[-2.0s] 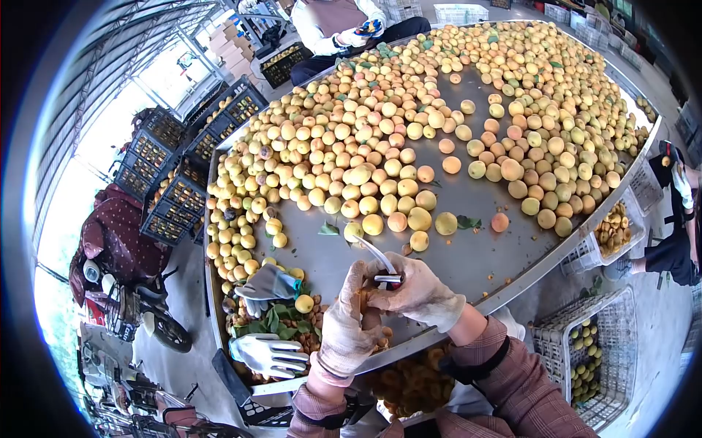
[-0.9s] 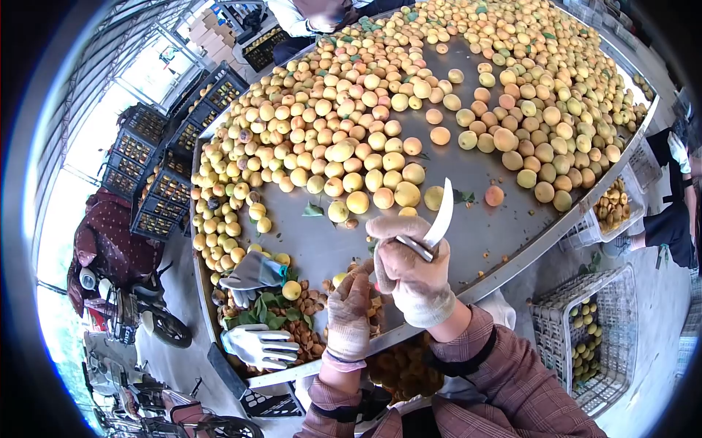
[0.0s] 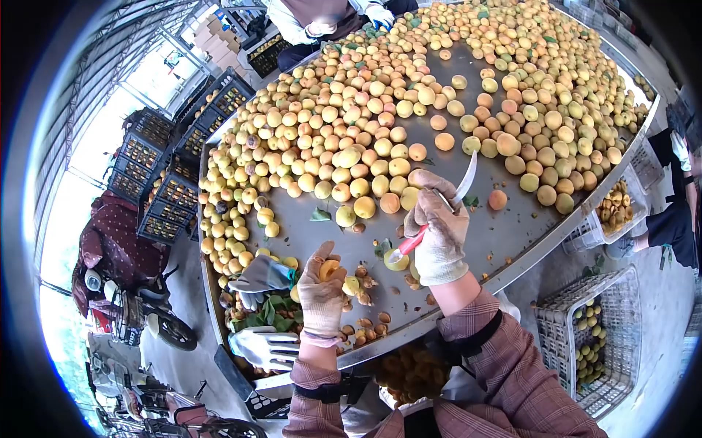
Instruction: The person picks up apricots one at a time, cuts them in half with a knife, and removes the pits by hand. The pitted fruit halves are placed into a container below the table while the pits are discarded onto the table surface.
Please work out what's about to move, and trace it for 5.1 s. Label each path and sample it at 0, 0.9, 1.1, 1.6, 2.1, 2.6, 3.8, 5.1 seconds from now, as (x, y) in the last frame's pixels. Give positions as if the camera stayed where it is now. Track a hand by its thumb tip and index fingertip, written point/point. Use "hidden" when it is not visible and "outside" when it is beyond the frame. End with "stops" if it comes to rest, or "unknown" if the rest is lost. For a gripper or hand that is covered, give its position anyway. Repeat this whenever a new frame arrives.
red-handled curved knife: (448, 208) (489, 198) (419, 229) (357, 282) (361, 283) (361, 276) (390, 243) (370, 269)
orange apricot: (389, 203) (396, 207) (368, 223) (329, 265) (329, 266) (341, 273) (333, 280) (342, 308)
left hand: (335, 263)/(329, 245) (397, 220)/(393, 201) (359, 229)/(362, 205) (311, 268)/(336, 244) (339, 269)/(332, 247) (371, 285)/(337, 247) (342, 283)/(337, 258) (337, 304)/(337, 286)
right hand: (423, 190)/(421, 176) (474, 197)/(455, 189) (403, 248)/(395, 243) (350, 301)/(349, 294) (352, 296)/(350, 291) (351, 299)/(347, 285) (359, 263)/(351, 253) (352, 277)/(358, 272)

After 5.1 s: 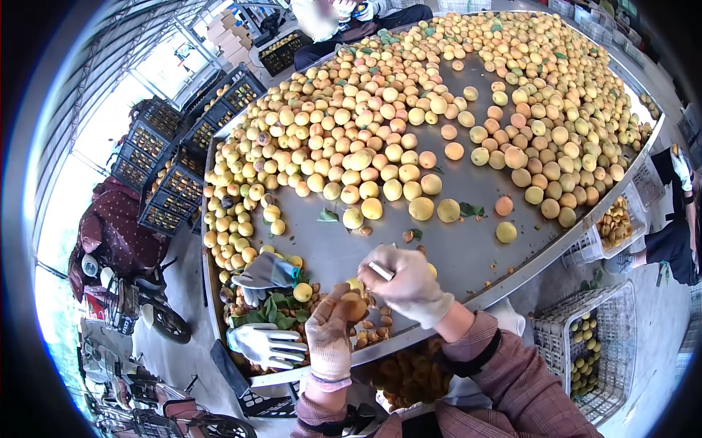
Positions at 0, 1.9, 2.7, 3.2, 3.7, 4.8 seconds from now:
red-handled curved knife: (381, 270) (433, 236) (370, 247) (361, 275) (523, 216) (375, 276)
orange apricot: (352, 307) hidden (339, 265) (342, 270) hidden hidden
yellow apricot: (421, 208) (421, 208) (421, 208) (421, 208) (421, 208) (345, 256)
left hand: (345, 303)/(345, 286) (371, 271)/(381, 260) (334, 261)/(328, 239) (342, 274)/(329, 251) (402, 265)/(404, 232) (316, 259)/(348, 239)
right hand: (362, 277)/(369, 272) (400, 229)/(385, 227) (365, 256)/(370, 239) (353, 278)/(365, 271) (521, 189)/(501, 182) (367, 291)/(362, 290)

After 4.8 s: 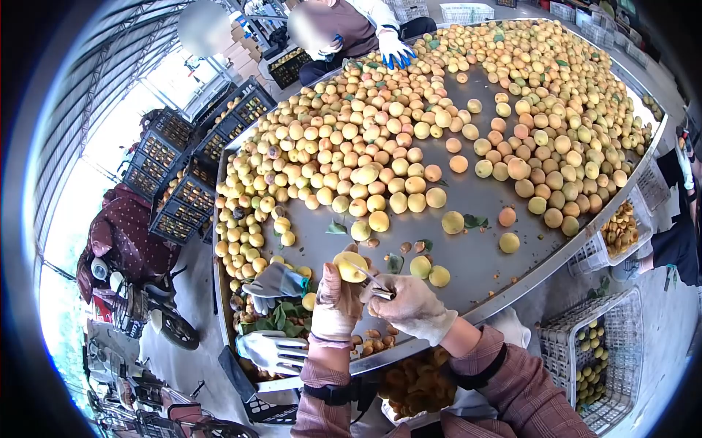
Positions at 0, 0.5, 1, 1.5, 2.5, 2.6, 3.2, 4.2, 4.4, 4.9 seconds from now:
red-handled curved knife: (380, 286) (382, 292) (380, 293) (383, 298) (377, 286) (375, 288) (379, 284) (400, 317) (440, 245) (411, 278)
yellow apricot: (351, 266) (356, 273) (361, 279) (357, 285) (367, 282) (366, 283) (361, 274) (334, 296) (362, 307) hidden
left hand: (323, 268)/(354, 251) (327, 271)/(360, 258) (345, 277)/(361, 264) (376, 298)/(357, 269) (385, 298)/(367, 262) (384, 302)/(367, 262) (372, 292)/(335, 242) (310, 281)/(336, 272) (338, 284)/(365, 282) (389, 310)/(384, 293)
right hand: (372, 300)/(368, 299) (374, 304)/(370, 301) (368, 302)/(364, 294) (371, 309)/(363, 292) (365, 322)/(358, 313) (363, 322)/(353, 307) (366, 312)/(364, 309) (386, 331)/(377, 325) (413, 253)/(395, 242) (378, 292)/(363, 282)

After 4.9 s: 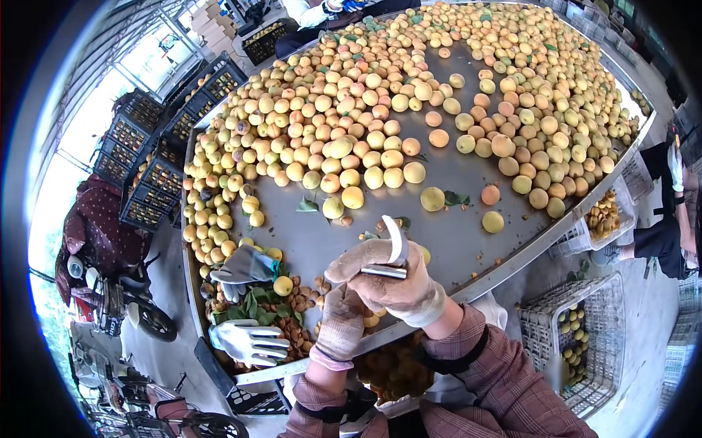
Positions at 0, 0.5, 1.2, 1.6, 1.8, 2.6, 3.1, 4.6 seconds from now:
red-handled curved knife: (394, 263) (391, 214) (416, 214) (342, 266) (395, 224) (485, 197) (379, 244) hidden
yellow apricot: hidden hidden (365, 287) (333, 263) (332, 271) hidden hidden hidden
yellow apricot: (353, 197) (353, 197) (353, 197) (353, 197) (353, 197) (359, 192) (330, 219) (345, 254)
left hand: (367, 295)/(360, 276) (349, 275)/(366, 278) (339, 260)/(364, 259) (323, 262)/(330, 246) (321, 269)/(331, 254) (367, 195)/(351, 189) (312, 227)/(331, 208) (369, 272)/(335, 227)
right hand: (356, 280)/(338, 268) (369, 218)/(354, 207) (397, 194)/(388, 185) (343, 272)/(338, 255) (364, 238)/(362, 232) (464, 194)/(448, 179) (366, 262)/(358, 257) (350, 283)/(339, 269)

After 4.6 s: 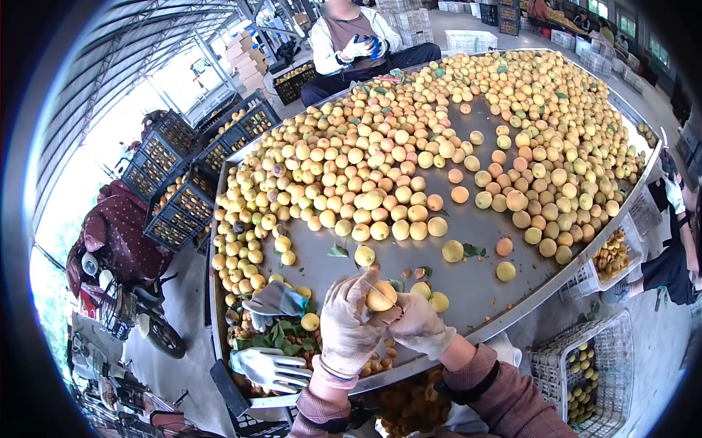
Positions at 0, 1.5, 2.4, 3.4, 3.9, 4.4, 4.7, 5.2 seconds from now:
red-handled curved knife: hidden (411, 306) (456, 275) (417, 283) (470, 246) (512, 249) (516, 246) (401, 308)
yellow apricot: (381, 296) (344, 281) (372, 317) (387, 310) (383, 337) hidden hidden hidden
yellow apricot: (400, 230) (400, 230) (400, 230) (400, 230) (400, 230) (403, 230) (401, 231) (373, 287)
left hand: (399, 312)/(373, 273) (345, 290)/(343, 266) (352, 297)/(379, 292) (375, 292)/(395, 294) (375, 317)/(383, 325) (402, 241)/(403, 222) (405, 235)/(403, 220) (365, 291)/(358, 255)
right hand: (379, 321)/(370, 309) (396, 317)/(386, 308) (428, 287)/(412, 271) (423, 248)/(413, 238) (453, 236)/(449, 226) (498, 240)/(489, 227) (499, 240)/(487, 227) (388, 320)/(382, 317)

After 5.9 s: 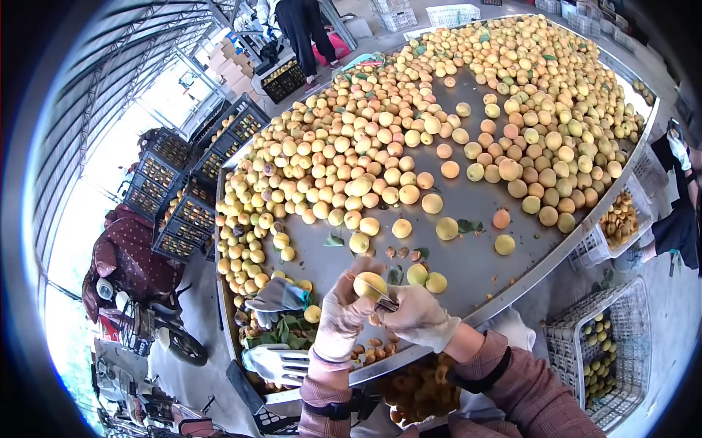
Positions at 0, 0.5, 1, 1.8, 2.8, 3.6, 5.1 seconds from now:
red-handled curved knife: (387, 301) (390, 295) (366, 292) (392, 279) (443, 272) (427, 248) hidden
yellow apricot: (370, 287) (374, 283) (364, 286) (374, 296) (386, 313) hidden hidden
left hand: (375, 297)/(366, 259) (393, 301)/(375, 265) (385, 302)/(365, 263) (377, 304)/(366, 277) (372, 293)/(392, 293) (374, 285)/(388, 282) (348, 274)/(361, 278)
right hand: (374, 317)/(366, 303) (374, 309)/(367, 296) (367, 308)/(361, 292) (371, 298)/(370, 283) (408, 271)/(397, 248) (401, 245)/(391, 229) (358, 316)/(364, 300)

